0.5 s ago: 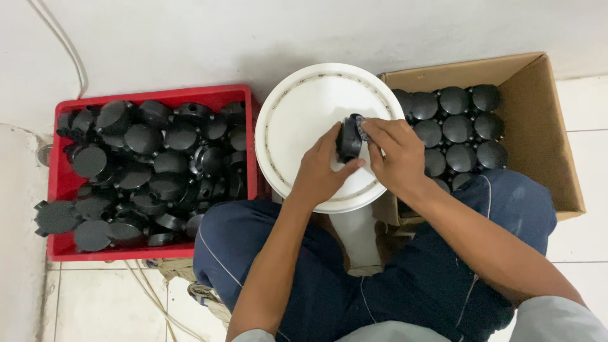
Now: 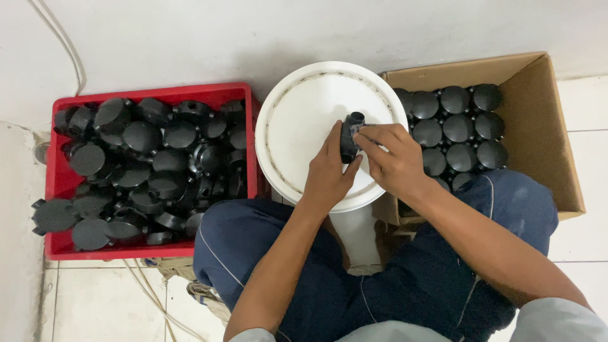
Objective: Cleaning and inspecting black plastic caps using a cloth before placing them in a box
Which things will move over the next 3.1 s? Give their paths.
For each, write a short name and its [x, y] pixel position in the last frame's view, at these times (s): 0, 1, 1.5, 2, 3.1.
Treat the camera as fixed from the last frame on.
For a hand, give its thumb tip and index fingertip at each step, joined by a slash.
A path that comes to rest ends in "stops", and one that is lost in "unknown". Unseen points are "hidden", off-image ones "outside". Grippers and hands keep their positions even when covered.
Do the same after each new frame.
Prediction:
small grey cloth: [357, 132] [360, 128] [350, 126] [354, 126] [385, 120]
left hand: [359, 157]/[340, 121] [355, 156]/[338, 124] [356, 158]/[341, 124] [357, 160]/[347, 122] [341, 160]/[345, 124]
right hand: [366, 142]/[354, 138] [373, 132]/[359, 130] [361, 131]/[351, 132] [367, 130]/[354, 129] [403, 126]/[384, 116]

